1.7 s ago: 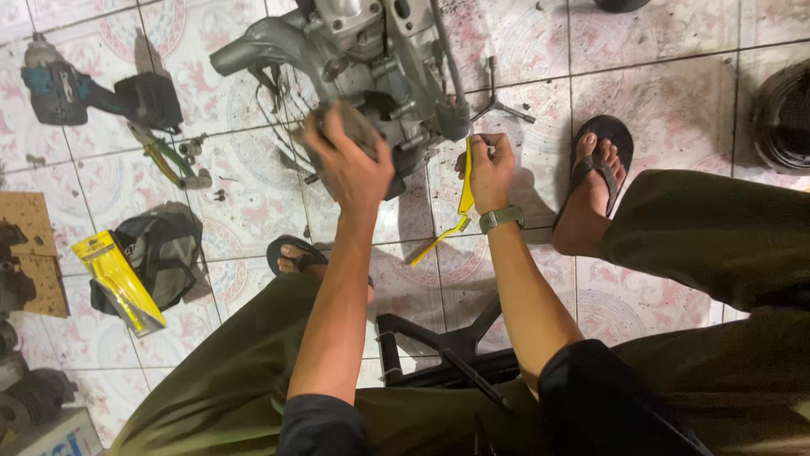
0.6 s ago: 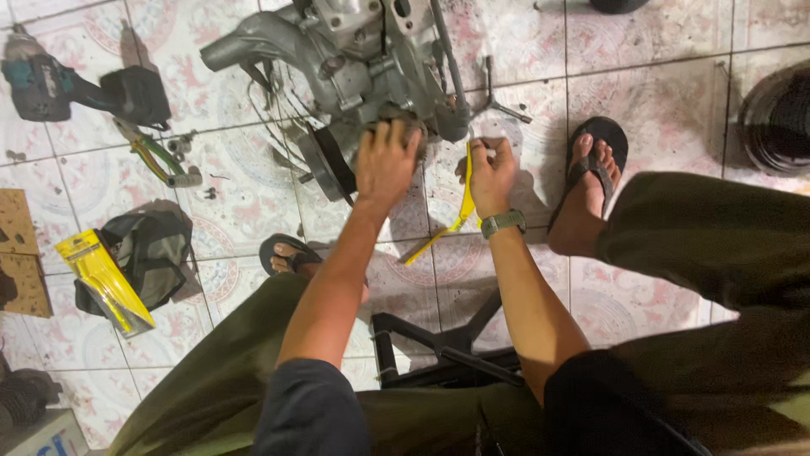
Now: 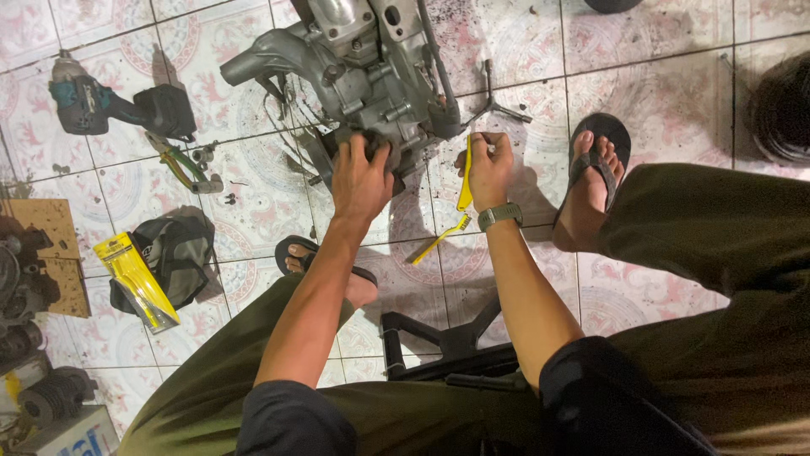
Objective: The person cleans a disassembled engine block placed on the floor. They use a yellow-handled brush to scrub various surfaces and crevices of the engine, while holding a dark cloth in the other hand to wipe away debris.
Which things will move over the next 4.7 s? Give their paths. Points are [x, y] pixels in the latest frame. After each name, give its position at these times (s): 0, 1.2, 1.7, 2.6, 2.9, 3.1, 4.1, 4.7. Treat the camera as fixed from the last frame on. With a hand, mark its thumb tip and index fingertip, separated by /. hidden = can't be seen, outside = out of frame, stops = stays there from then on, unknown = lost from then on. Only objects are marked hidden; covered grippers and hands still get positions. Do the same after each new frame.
dark grey-brown cloth: [377, 147] [443, 203] [418, 188] [423, 197] [407, 192] [432, 190] [421, 194] [413, 198]
yellow-handled brush: [467, 174] [484, 187] [483, 185] stops
left hand: [388, 175]/[386, 150] [429, 202]/[423, 194] [398, 203]/[394, 203] [415, 201]/[412, 206] [405, 203]/[405, 212] [429, 201]/[423, 210] [423, 206]/[422, 215] [421, 211]/[423, 222]
right hand: [477, 134]/[477, 135] [491, 173]/[499, 173] [426, 164]/[433, 158] [430, 163]/[432, 169] [414, 156]/[422, 163] [449, 162]/[457, 168] [414, 174]/[424, 172] [415, 182]/[418, 182]

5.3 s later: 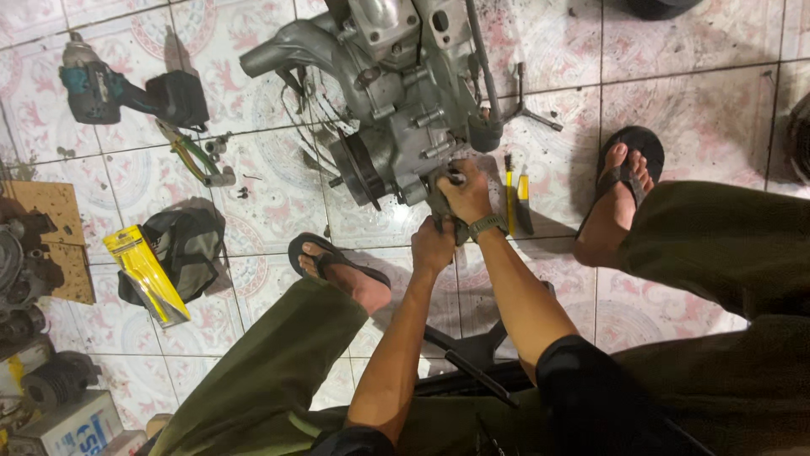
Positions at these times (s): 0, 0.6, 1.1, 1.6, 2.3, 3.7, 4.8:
dark grey-brown cloth: [440, 203] [441, 198] [470, 199] [440, 200] [434, 219] [422, 214] [433, 211]
left hand: [446, 216]/[441, 226] [450, 215]/[445, 227] [465, 219]/[459, 228] [445, 222]/[442, 226] [440, 221]/[439, 222] [401, 195]/[407, 202] [429, 231]/[432, 222]
right hand: [441, 182]/[449, 170] [444, 178]/[452, 169] [480, 179]/[487, 173] [445, 176]/[449, 167] [417, 186]/[412, 179] [439, 215]/[433, 207] [437, 161]/[440, 170]

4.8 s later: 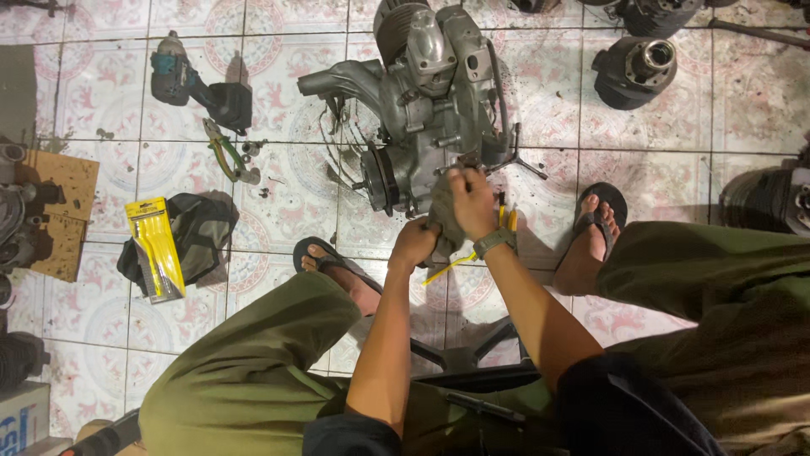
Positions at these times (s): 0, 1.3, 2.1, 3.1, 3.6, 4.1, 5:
dark grey-brown cloth: [444, 213] [423, 184] [389, 185] [295, 132] [290, 137] [301, 143] [303, 145]
yellow-handled brush: [501, 215] [501, 215] [501, 215] [492, 208] [398, 162] [408, 201] [409, 204]
left hand: [440, 225]/[442, 223] [420, 201]/[423, 205] [366, 161]/[380, 160] [321, 136]/[284, 136] [309, 140]/[274, 136] [322, 140]/[284, 131] [326, 145]/[286, 138]
right hand: [453, 172]/[453, 182] [432, 181]/[417, 154] [484, 194]/[486, 202] [488, 223]/[498, 219] [406, 177]/[408, 174] [418, 220]/[417, 219] [418, 227]/[419, 226]

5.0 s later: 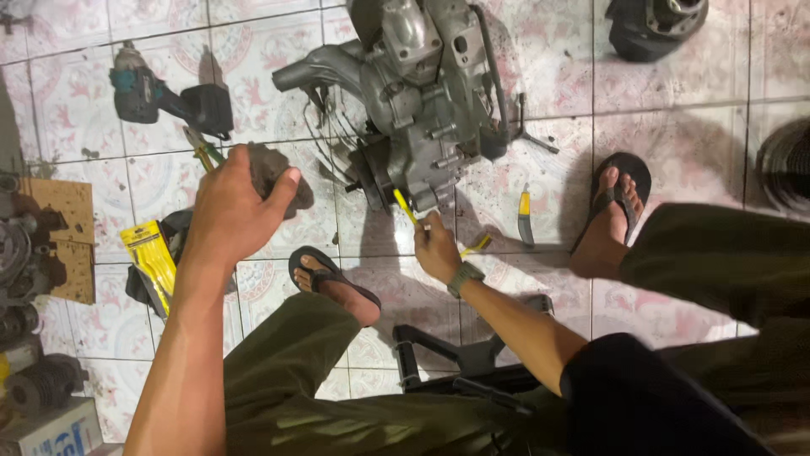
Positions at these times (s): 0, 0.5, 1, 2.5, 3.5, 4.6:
dark grey-brown cloth: [275, 175] [272, 176] [276, 177] [284, 192] [285, 188] [280, 201]
left hand: [298, 174]/[256, 167] [288, 170]/[249, 162] [291, 172]/[254, 165] [302, 184]/[254, 163] [304, 184]/[261, 166] [298, 198]/[259, 205]
right hand: [419, 228]/[420, 227] [416, 223]/[416, 221] [409, 223]/[408, 219] [408, 227]/[408, 225] [417, 221]/[418, 214] [402, 240]/[406, 241]

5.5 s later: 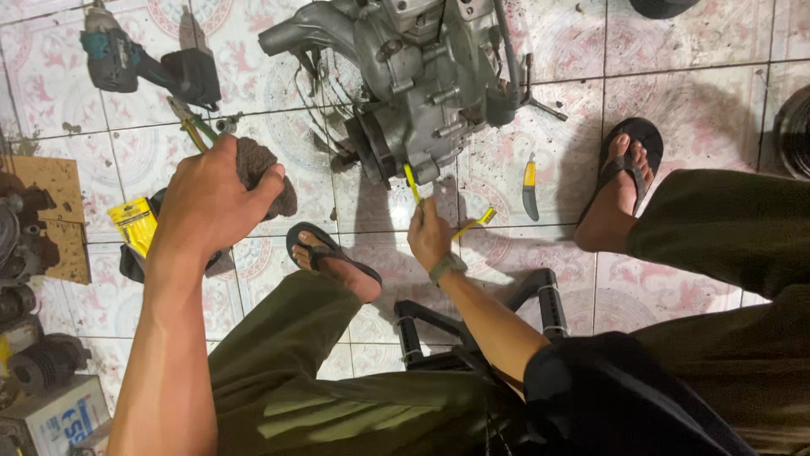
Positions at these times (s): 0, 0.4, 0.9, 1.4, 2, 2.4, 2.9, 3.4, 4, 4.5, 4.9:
dark grey-brown cloth: [262, 174] [249, 173] [245, 177] [241, 181] [239, 182] [235, 181] [226, 188] [223, 188] [243, 180] [249, 178] [250, 178]
yellow-handled brush: [413, 185] [415, 197] [408, 200] [405, 177] [420, 198] [414, 188] [402, 180] [415, 200] [391, 179] [391, 185] [398, 177]
left hand: [281, 169]/[232, 146] [265, 168]/[219, 144] [260, 173]/[205, 137] [258, 177]/[212, 153] [255, 183]/[211, 160] [257, 185]/[217, 163] [245, 189]/[199, 159] [238, 191]/[197, 163] [269, 187]/[222, 159] [264, 174]/[226, 169] [265, 174]/[226, 164]
right hand: [418, 209]/[417, 209] [420, 223]/[419, 225] [419, 226]/[423, 230] [414, 202]/[416, 201] [432, 222]/[433, 221] [427, 210]/[434, 208] [407, 211]/[409, 202] [423, 226]/[423, 223] [403, 202]/[403, 202] [398, 209]/[401, 210] [407, 202]/[408, 203]

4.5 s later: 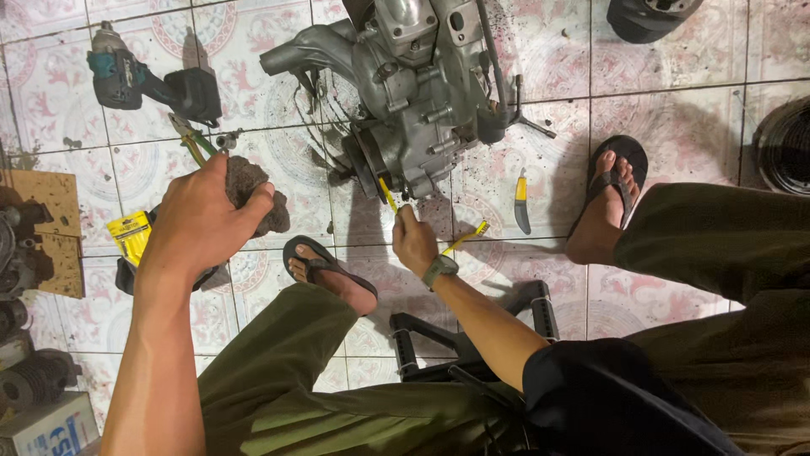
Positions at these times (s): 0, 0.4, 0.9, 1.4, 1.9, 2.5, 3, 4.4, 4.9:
dark grey-brown cloth: [252, 190] [253, 190] [257, 190] [261, 190] [267, 189] [266, 188] [269, 188] [265, 188] [254, 188]
yellow-handled brush: [389, 196] [396, 189] [401, 189] [405, 192] [396, 179] [385, 153] [375, 144] [375, 153] [378, 167]
left hand: [267, 186]/[229, 182] [268, 186]/[230, 176] [269, 185]/[233, 198] [276, 186]/[238, 182] [279, 186]/[260, 193] [276, 183]/[254, 190] [280, 184]/[251, 198] [279, 185]/[255, 190] [275, 190]/[240, 190]
right hand: [396, 220]/[399, 221] [405, 213]/[405, 214] [407, 215]/[411, 215] [411, 220]/[412, 217] [403, 208]/[407, 205] [398, 176]/[401, 171] [387, 164]/[386, 164] [391, 192]/[384, 170] [393, 212]/[389, 187]

